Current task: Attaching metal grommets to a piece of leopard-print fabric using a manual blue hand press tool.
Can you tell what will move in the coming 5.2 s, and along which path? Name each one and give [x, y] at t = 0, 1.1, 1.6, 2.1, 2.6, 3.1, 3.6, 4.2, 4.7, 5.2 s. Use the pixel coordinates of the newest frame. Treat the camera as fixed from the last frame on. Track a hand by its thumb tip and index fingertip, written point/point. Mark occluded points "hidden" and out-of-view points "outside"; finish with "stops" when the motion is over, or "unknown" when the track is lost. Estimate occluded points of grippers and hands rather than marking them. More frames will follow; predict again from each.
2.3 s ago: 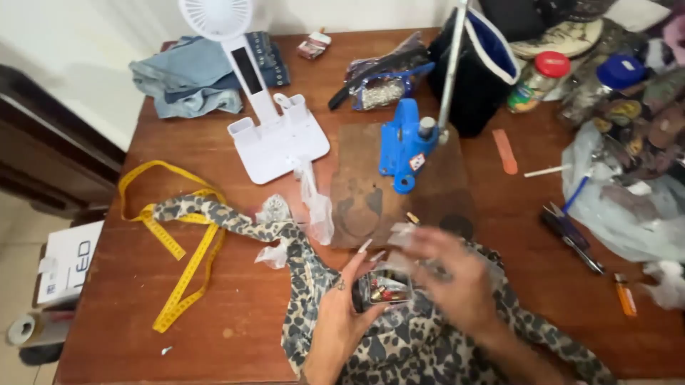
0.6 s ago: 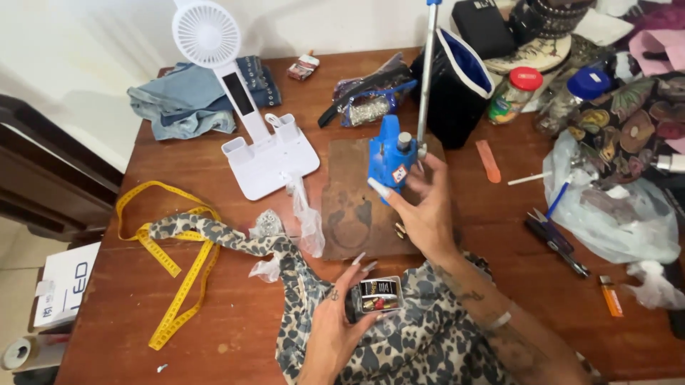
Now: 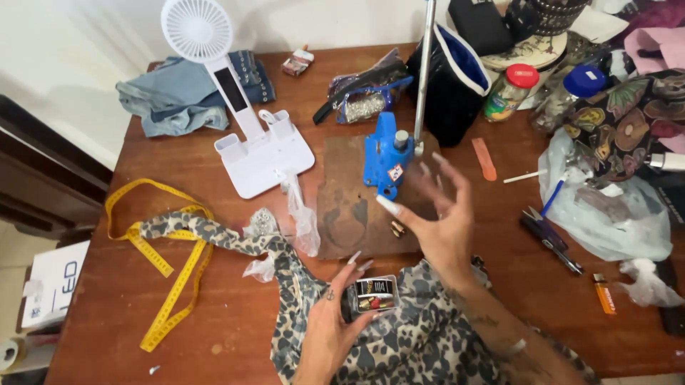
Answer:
right hand: [391, 208]/[439, 162] [367, 187]/[422, 154] [374, 196]/[409, 155] [373, 186]/[417, 154] [370, 197]/[418, 146] [384, 189]/[414, 155] [379, 186]/[377, 173] [370, 198]/[394, 178] [397, 188]/[399, 184] [440, 218]/[443, 186]

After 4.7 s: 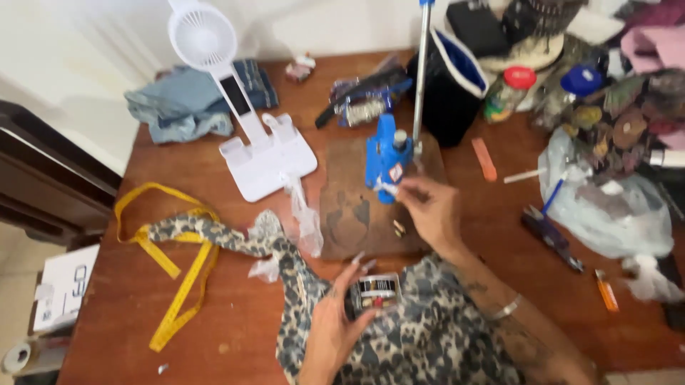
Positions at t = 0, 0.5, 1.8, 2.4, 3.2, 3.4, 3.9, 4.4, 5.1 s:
small clear plastic box: [377, 291] [378, 293] [509, 210] [499, 182] stops
small metal press die: [397, 231] [397, 231] [397, 231] [397, 231] [397, 231] [396, 227] [394, 237] [394, 249] [415, 227]
left hand: [381, 305]/[356, 256] [380, 309]/[359, 261] [323, 318]/[307, 287] [341, 341]/[343, 311] [365, 336]/[363, 304] [366, 337]/[366, 305] [373, 345]/[375, 313] [374, 343]/[376, 316] [365, 320]/[371, 298]
right hand: [397, 189]/[399, 184] [440, 217]/[443, 186] [509, 223]/[528, 196] [464, 293]/[464, 258] [391, 237]/[397, 210] [398, 235]/[394, 221] [399, 248]/[386, 233] [400, 266]/[390, 254] [424, 228]/[406, 208]

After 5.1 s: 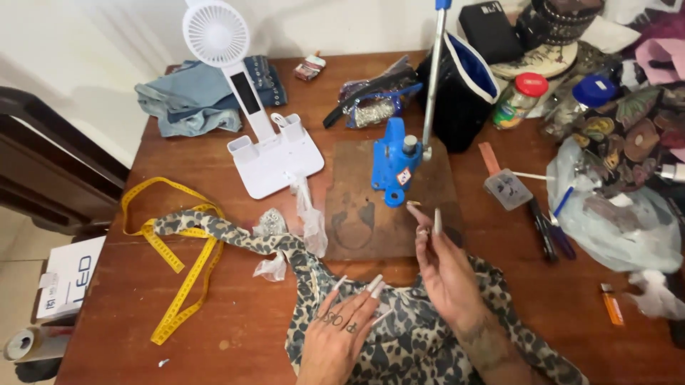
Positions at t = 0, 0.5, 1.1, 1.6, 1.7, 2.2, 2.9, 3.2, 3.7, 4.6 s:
small metal press die: [424, 228] [411, 210] [399, 192] [400, 188] [398, 194] stops
left hand: [371, 318]/[377, 297] [370, 311]/[378, 290] [370, 302]/[381, 283] [352, 212]/[362, 202] [352, 203]/[365, 197] [355, 200]/[375, 197] [355, 183]/[375, 178] stops
right hand: [433, 229]/[415, 209] [413, 234]/[419, 210] [393, 188]/[400, 183] [390, 191]/[402, 183] [388, 189]/[402, 178] [393, 190]/[426, 169] [396, 193]/[431, 165] [392, 191]/[435, 161] [397, 194]/[436, 161] [393, 193]/[427, 153]

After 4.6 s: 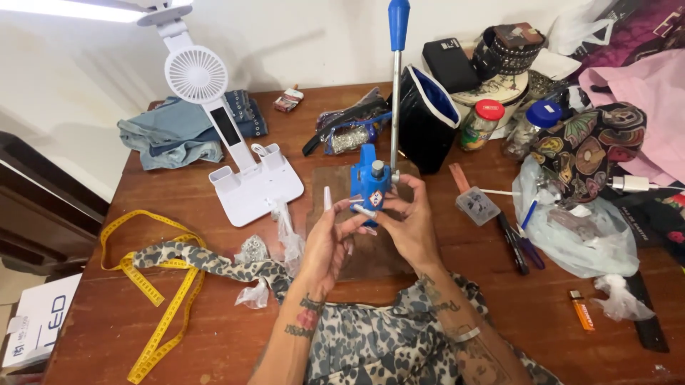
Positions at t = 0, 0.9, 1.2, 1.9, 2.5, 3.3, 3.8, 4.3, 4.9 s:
left hand: [330, 205]/[350, 198] [330, 210]/[348, 202] [328, 212]/[345, 205] [332, 214]/[352, 207] [331, 214]/[348, 205] [317, 211]/[318, 191] [315, 214]/[318, 198] [321, 222]/[310, 200] [325, 231]/[311, 213]
right hand: [365, 212]/[395, 173] [364, 214]/[394, 174] [360, 222]/[393, 172] [372, 211]/[395, 169] [362, 216]/[371, 205] [360, 211]/[371, 202] [357, 208]/[386, 189] [358, 214]/[409, 174] [363, 213]/[403, 176]

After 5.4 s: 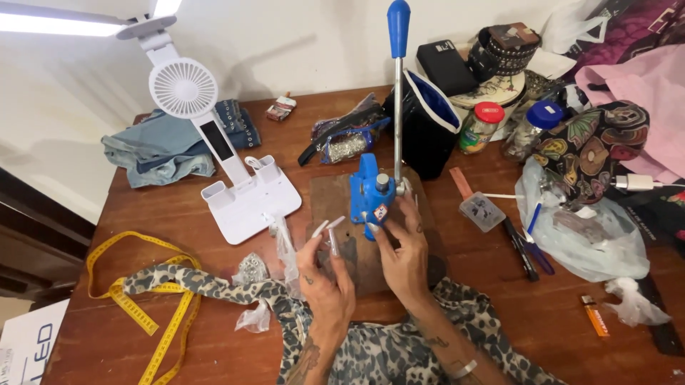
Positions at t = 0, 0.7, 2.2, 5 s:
right hand: [369, 227]/[375, 211] [369, 227]/[379, 213] [367, 226]/[378, 217] [378, 228]/[386, 224]

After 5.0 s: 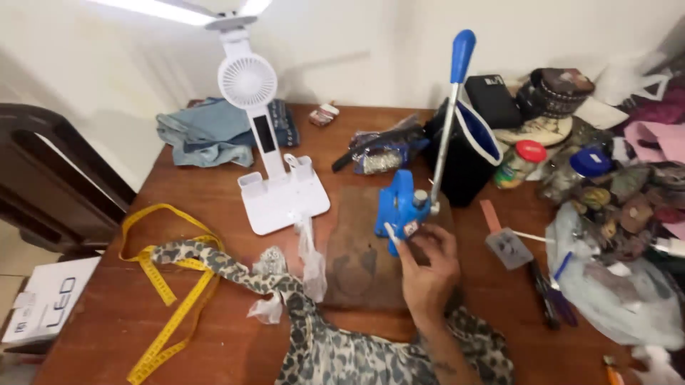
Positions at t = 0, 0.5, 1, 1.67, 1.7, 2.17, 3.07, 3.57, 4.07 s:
right hand: [399, 239]/[409, 237] [397, 239]/[404, 237] [396, 240]/[398, 238] [384, 239]/[401, 239] [385, 238]/[405, 240] [389, 239]/[398, 241] [439, 178]/[444, 164] [424, 182]/[435, 178] [477, 166]/[461, 180]

